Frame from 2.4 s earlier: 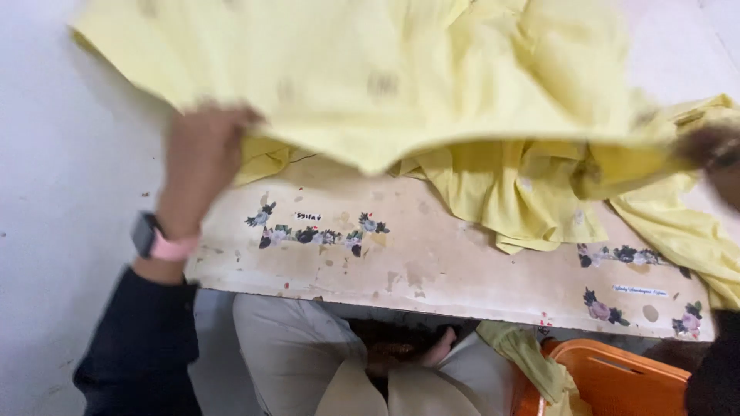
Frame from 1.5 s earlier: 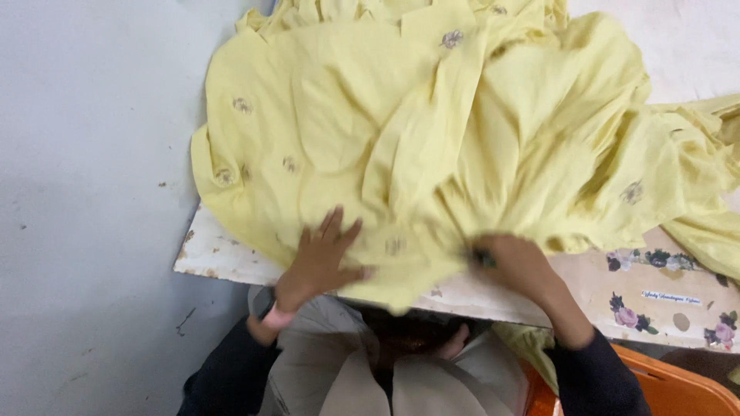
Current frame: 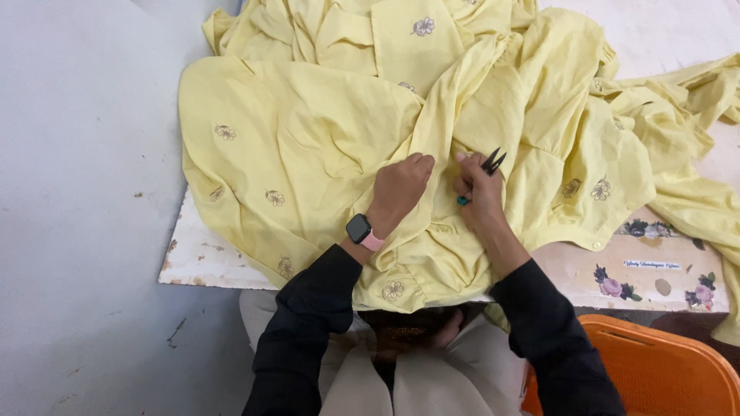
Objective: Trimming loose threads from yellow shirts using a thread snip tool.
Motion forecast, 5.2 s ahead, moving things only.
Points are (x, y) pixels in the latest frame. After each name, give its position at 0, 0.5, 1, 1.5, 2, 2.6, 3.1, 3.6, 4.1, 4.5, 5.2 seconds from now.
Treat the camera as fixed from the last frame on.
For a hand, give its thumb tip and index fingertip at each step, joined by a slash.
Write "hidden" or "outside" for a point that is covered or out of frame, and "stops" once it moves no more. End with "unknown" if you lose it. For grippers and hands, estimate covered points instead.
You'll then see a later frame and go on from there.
black and teal thread snips: (486, 171) (451, 166) (448, 167) (450, 165) (427, 197) (473, 133) (470, 131) (438, 203) (483, 142) (492, 130) (437, 152)
left hand: (424, 168)/(421, 175) (406, 176)/(408, 180) (408, 175)/(407, 183) (418, 180)/(412, 177) (384, 137)/(409, 124) (338, 130)/(400, 113) (322, 132)/(382, 102) (394, 137)/(390, 117) (414, 153)/(398, 132) (389, 136)/(376, 140) (406, 146)/(407, 136)
right hand: (461, 155)/(473, 173) (437, 163)/(446, 173) (437, 165)/(446, 176) (434, 165)/(449, 148) (414, 198)/(400, 184) (452, 115)/(478, 106) (438, 139)/(452, 117) (425, 232)/(422, 218) (462, 147)/(473, 134) (468, 131)/(501, 101) (430, 153)/(431, 140)

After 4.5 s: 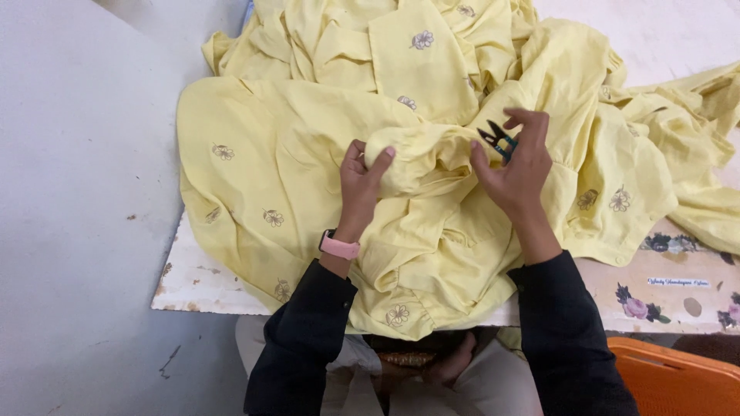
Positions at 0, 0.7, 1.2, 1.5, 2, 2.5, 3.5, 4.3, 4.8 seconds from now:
black and teal thread snips: (499, 141) (442, 165) (442, 164) (443, 165) (446, 166) (454, 172) (454, 167) (456, 171) (471, 157)
left hand: (390, 150)/(376, 155) (408, 160)/(409, 150) (409, 160)/(409, 149) (409, 162)/(410, 148) (410, 161)/(407, 143) (419, 168)/(413, 154) (412, 166)/(409, 145) (427, 183)/(421, 179) (407, 164)/(385, 149)
right hand: (474, 142)/(508, 110) (434, 167)/(434, 153) (434, 165)/(437, 152) (437, 163)/(439, 151) (436, 165)/(439, 152) (431, 167)/(433, 160) (433, 168)/(442, 149) (434, 166)/(443, 152) (447, 159)/(449, 152)

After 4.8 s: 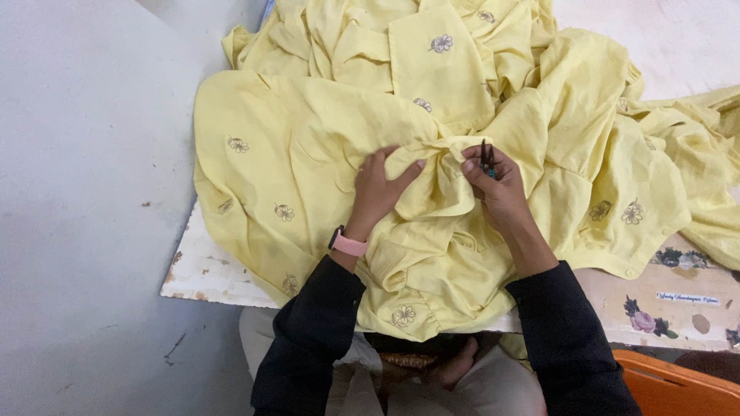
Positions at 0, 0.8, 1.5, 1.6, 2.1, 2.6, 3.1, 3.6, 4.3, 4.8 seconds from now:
black and teal thread snips: (488, 162) (458, 173) (455, 205) (457, 193) (449, 176) (450, 172) (461, 181) (459, 195) (517, 167) (457, 180)
left hand: (424, 164)/(402, 149) (429, 162)/(430, 160) (415, 152)/(425, 152) (410, 150)/(420, 150) (417, 151)/(428, 143) (422, 157)/(430, 143) (411, 170)/(411, 133) (413, 190)/(412, 133) (415, 163)/(409, 179) (414, 168)/(414, 187)
right hand: (463, 162)/(466, 155) (447, 173)/(455, 156) (448, 189)/(442, 185) (443, 187)/(446, 172) (444, 176)/(448, 161) (452, 172)/(453, 164) (436, 185)/(451, 165) (440, 186)/(437, 186) (494, 145)/(526, 129) (443, 181)/(455, 171)

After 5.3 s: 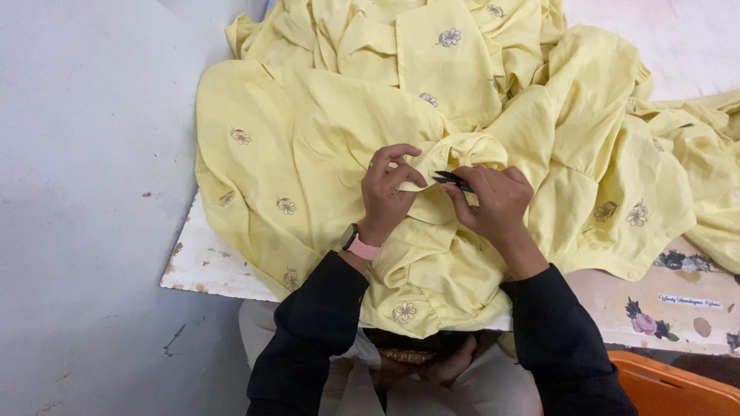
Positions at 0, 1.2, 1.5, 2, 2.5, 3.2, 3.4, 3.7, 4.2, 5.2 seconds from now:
black and teal thread snips: (454, 180) (512, 159) (490, 173) (489, 180) (472, 170) (471, 171) (471, 173) (477, 172) (488, 186) (495, 174)
left hand: (420, 165)/(419, 186) (485, 228)/(462, 226) (450, 181)/(441, 152) (449, 183)/(441, 160) (432, 169)/(416, 141) (438, 177)/(428, 151) (441, 179)/(429, 151) (441, 182)/(431, 152) (444, 180)/(435, 149) (454, 192)/(446, 162)
right hand: (444, 182)/(455, 172) (485, 153)/(502, 144) (459, 165)/(480, 152) (464, 164)/(465, 171) (449, 171)/(466, 153) (456, 169)/(471, 159) (457, 169)/(469, 162) (454, 171)/(473, 157) (469, 169)/(472, 165) (476, 159)/(487, 149)

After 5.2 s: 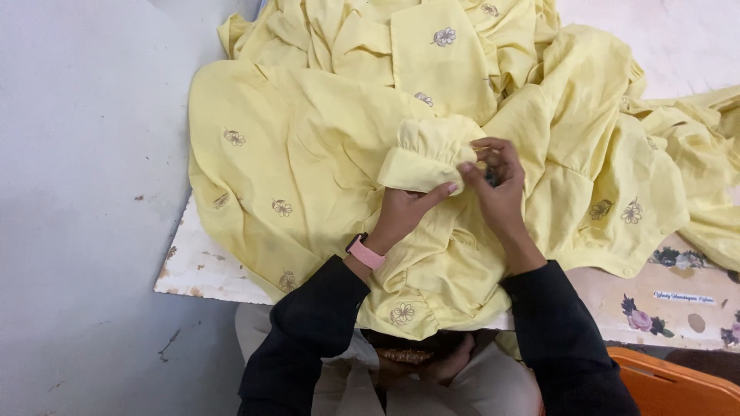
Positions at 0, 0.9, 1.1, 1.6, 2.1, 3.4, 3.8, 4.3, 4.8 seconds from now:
black and teal thread snips: (491, 173) (453, 165) (456, 163) (446, 194) (471, 184) (479, 181) (480, 178) (483, 177) (464, 168)
left hand: (451, 192)/(442, 162) (433, 171)/(431, 155) (438, 177)/(436, 157) (419, 180)/(421, 178) (427, 170)/(410, 140) (441, 167)/(437, 151) (462, 199)/(445, 196) (448, 176)/(447, 166) (414, 165)/(397, 133)
right hand: (472, 158)/(483, 148) (450, 166)/(456, 153) (452, 164)/(458, 153) (448, 183)/(446, 172) (442, 175)/(450, 180) (462, 163)/(462, 172) (456, 165)/(461, 170) (451, 162)/(454, 174) (440, 165)/(457, 144)

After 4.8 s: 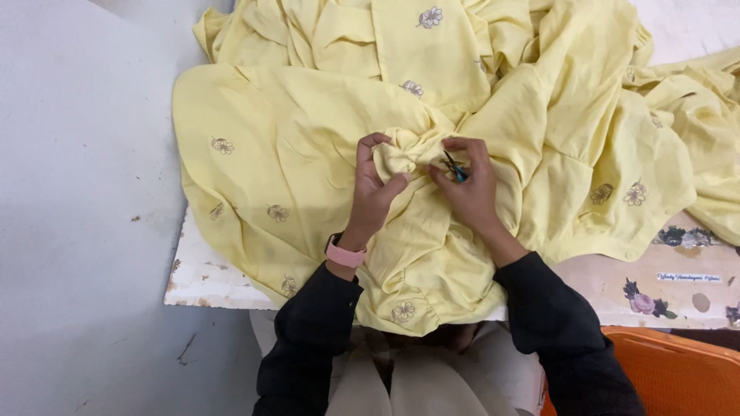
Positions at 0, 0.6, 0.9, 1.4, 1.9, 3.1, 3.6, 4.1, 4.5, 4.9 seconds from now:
black and teal thread snips: (456, 169) (445, 189) (467, 186) (444, 188) (479, 179) (470, 157) (492, 173) (482, 166) (466, 187) (473, 183)
left hand: (403, 173)/(383, 141) (409, 170)/(423, 153) (392, 157)/(409, 143) (393, 148)/(406, 138) (398, 159)/(409, 141) (416, 175)/(430, 159) (417, 182)/(435, 166) (420, 181)/(437, 177) (419, 183)/(435, 184) (418, 187)/(433, 185)
right hand: (431, 167)/(447, 144) (411, 183)/(422, 170) (426, 174)/(433, 167) (412, 181)/(417, 178) (454, 155)/(457, 159) (449, 162)/(462, 140) (453, 160)/(453, 159) (453, 171)/(464, 151) (450, 189)/(458, 173) (456, 187)/(466, 176)

